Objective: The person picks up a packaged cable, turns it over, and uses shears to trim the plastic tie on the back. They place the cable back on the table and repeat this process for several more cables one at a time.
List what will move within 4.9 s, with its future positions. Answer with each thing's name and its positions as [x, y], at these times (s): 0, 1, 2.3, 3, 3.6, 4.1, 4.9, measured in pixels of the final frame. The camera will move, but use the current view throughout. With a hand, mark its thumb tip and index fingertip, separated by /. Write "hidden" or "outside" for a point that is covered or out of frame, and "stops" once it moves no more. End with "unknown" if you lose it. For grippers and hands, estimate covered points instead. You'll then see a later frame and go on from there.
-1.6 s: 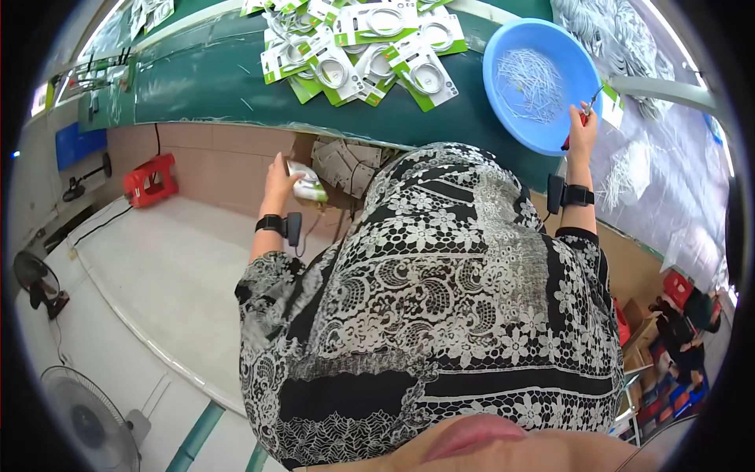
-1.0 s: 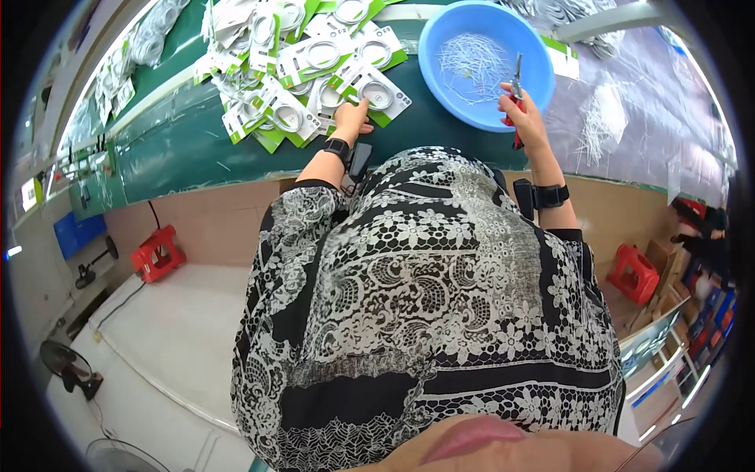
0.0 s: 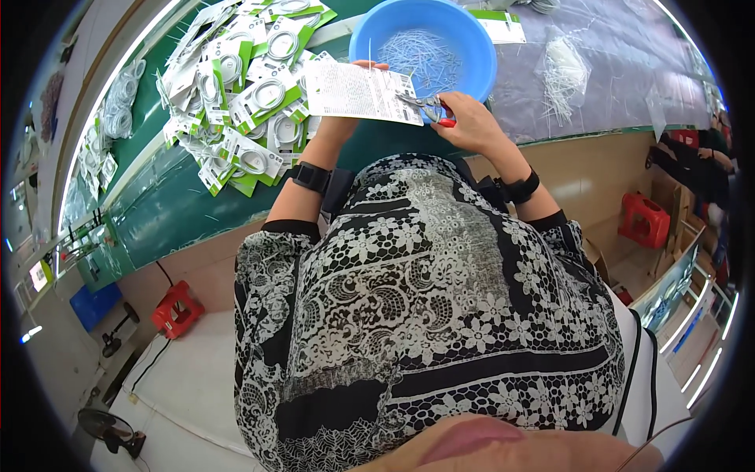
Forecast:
red-handled shears: [432, 109] [442, 113] [438, 110] [436, 123] [462, 107] [443, 109] [431, 86]
white cable on green-white card: [362, 93] [377, 91] [392, 96] [388, 93] [391, 84] [383, 74] [375, 67]
left hand: [364, 76]/[373, 65] [382, 75]/[388, 66] [398, 87]/[400, 71] [393, 85]/[393, 69] [381, 92]/[374, 79] [383, 86]/[367, 66] [382, 77]/[358, 51]
right hand: [437, 125]/[439, 104] [441, 130]/[442, 105] [438, 123]/[447, 114] [439, 135]/[445, 121] [456, 122]/[469, 116] [456, 120]/[461, 107] [447, 95]/[450, 87]

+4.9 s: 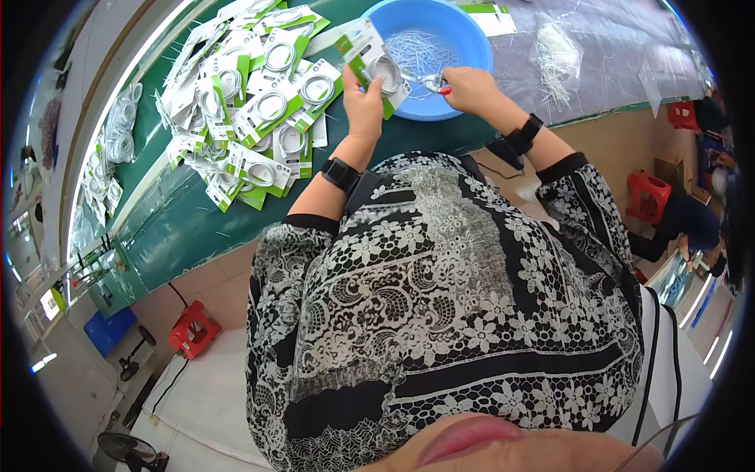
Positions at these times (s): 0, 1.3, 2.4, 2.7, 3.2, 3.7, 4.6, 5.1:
red-handled shears: [432, 83] [438, 115] [445, 99] [469, 93] [424, 116] [441, 104] [441, 113] [441, 101]
white cable on green-white card: [375, 68] [307, 256] hidden hidden hidden hidden hidden hidden
white cable on green-white card: [316, 91] [316, 91] [323, 87] [344, 107] [342, 91] [386, 77] [409, 91] [416, 98]
left hand: [383, 78]/[357, 54] [304, 262]/[292, 255] [325, 107]/[310, 75] [337, 131]/[331, 90] [318, 99]/[361, 69] [386, 104]/[401, 61] [412, 100]/[406, 71] [417, 107]/[412, 77]
right hand: [448, 90]/[450, 82] [449, 108]/[430, 114] [459, 112]/[433, 117] [471, 106]/[450, 104] [431, 138]/[431, 105] [440, 128]/[446, 95] [441, 131]/[450, 114] [439, 119]/[450, 96]

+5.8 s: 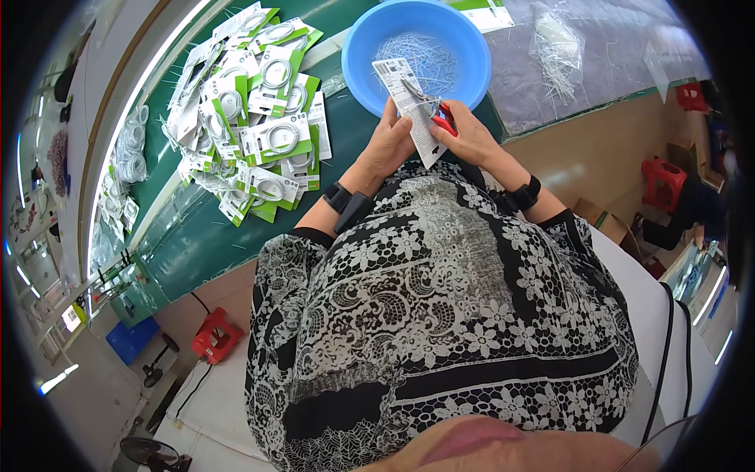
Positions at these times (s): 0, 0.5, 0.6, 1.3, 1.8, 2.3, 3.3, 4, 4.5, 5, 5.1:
red-handled shears: [434, 109] [433, 109] [433, 113] [436, 128] [454, 137] [439, 102] [417, 83] [439, 55] [435, 56] [438, 85] [445, 89]
white cable on green-white card: [409, 110] [409, 112] [410, 114] [401, 107] [403, 101] [397, 91] [401, 104] [264, 191] hidden hidden hidden
left hand: [408, 116]/[410, 86] [409, 116]/[410, 89] [409, 115]/[409, 90] [400, 116]/[406, 87] [399, 107]/[394, 85] [394, 105]/[385, 82] [400, 112]/[395, 84] [256, 208]/[241, 198] [282, 254]/[263, 264] [279, 148]/[279, 113] [278, 150]/[287, 111]
right hand: [433, 129]/[443, 105] [433, 128]/[444, 110] [433, 128]/[444, 111] [437, 149]/[441, 125] [443, 145]/[442, 130] [443, 124]/[454, 96] [412, 93]/[410, 69] [422, 65]/[435, 49] [428, 61]/[425, 58] [442, 85]/[430, 92] [446, 90]/[436, 96]

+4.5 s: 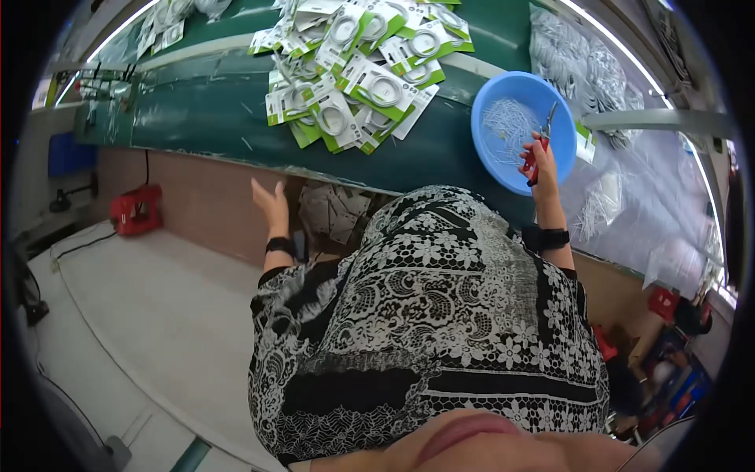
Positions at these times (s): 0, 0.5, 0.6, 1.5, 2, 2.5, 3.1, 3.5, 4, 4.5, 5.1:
red-handled shears: [541, 143] [527, 162] [529, 168] [515, 163] [505, 175] [508, 167] [502, 184] [503, 182] [511, 202] [528, 178] [530, 171]
white cable on green-white card: [380, 90] [383, 95] [385, 96] [506, 129] [502, 145] [501, 152] [501, 150] [500, 149] [500, 151] [510, 145] [512, 144]
left hand: [281, 182]/[254, 178] [364, 96]/[394, 72] [362, 97]/[400, 77] [497, 139]/[515, 127] [498, 155]/[504, 137] [497, 165]/[503, 146] [499, 155]/[509, 146] [498, 156]/[508, 146] [490, 151]/[495, 137] [500, 152]/[504, 127] [503, 156]/[513, 127]
right hand: [536, 142]/[531, 137] [531, 164]/[516, 161] [531, 170]/[517, 167] [505, 178]/[522, 166] [497, 187]/[509, 186] [500, 177]/[512, 174] [494, 200]/[509, 192] [494, 196]/[508, 189] [504, 202]/[499, 199] [518, 190]/[536, 191] [522, 184]/[539, 185]

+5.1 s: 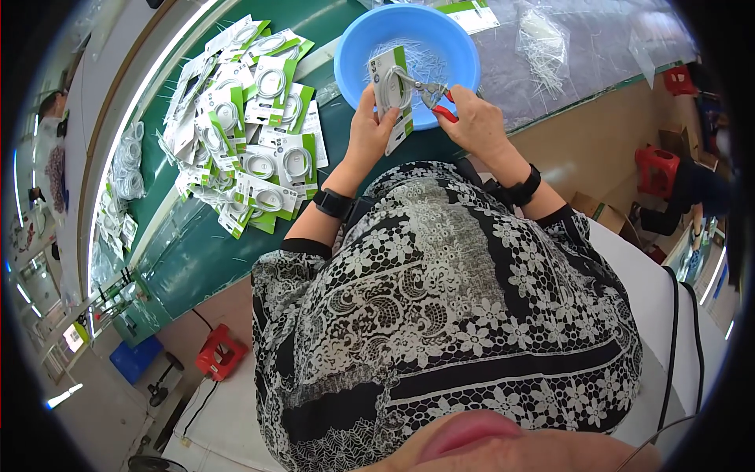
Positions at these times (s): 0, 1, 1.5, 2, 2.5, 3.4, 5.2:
red-handled shears: [434, 96] [406, 63] [420, 94] [410, 95] [419, 62] [460, 58] [434, 123]
white cable on green-white card: [392, 94] [398, 114] [371, 97] [365, 84] [383, 91] [312, 288] hidden
white cable on green-white card: [268, 198] [268, 198] [268, 198] [268, 198] [268, 198] [268, 198] [364, 93]
left hand: [397, 109]/[381, 78] [394, 121]/[390, 94] [370, 116]/[357, 85] [364, 111]/[354, 81] [376, 117]/[374, 88] [293, 261]/[270, 258] [402, 130]/[364, 70]
right hand: [438, 114]/[454, 99] [408, 74]/[417, 60] [420, 115]/[437, 96] [412, 116]/[430, 100] [399, 75]/[402, 63] [446, 59]/[449, 48] [438, 141]/[432, 114]

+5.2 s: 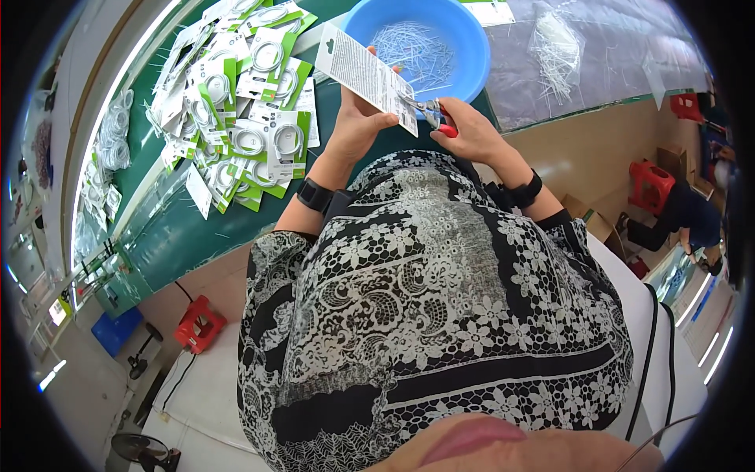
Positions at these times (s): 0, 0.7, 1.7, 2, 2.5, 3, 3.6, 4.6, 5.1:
red-handled shears: [435, 114] [434, 101] [429, 119] [439, 124] [443, 108] [436, 101] [419, 75] [446, 29] [450, 39]
white cable on green-white card: [367, 78] [388, 83] [385, 82] [385, 83] [366, 75] [363, 76] [372, 83] [279, 283] hidden
left hand: [403, 120]/[368, 52] [416, 127]/[389, 61] [411, 121]/[378, 62] [382, 94]/[372, 67] [366, 91]/[357, 71] [371, 89]/[356, 70] [367, 79]/[366, 62] [282, 285]/[273, 284] [300, 160]/[268, 146]
right hand: [438, 134]/[434, 104] [435, 116]/[438, 96] [433, 137]/[431, 116] [433, 139]/[430, 123] [451, 125]/[455, 107] [456, 116]/[456, 97] [412, 85]/[415, 64] [449, 42]/[452, 32] [446, 56]/[446, 42]

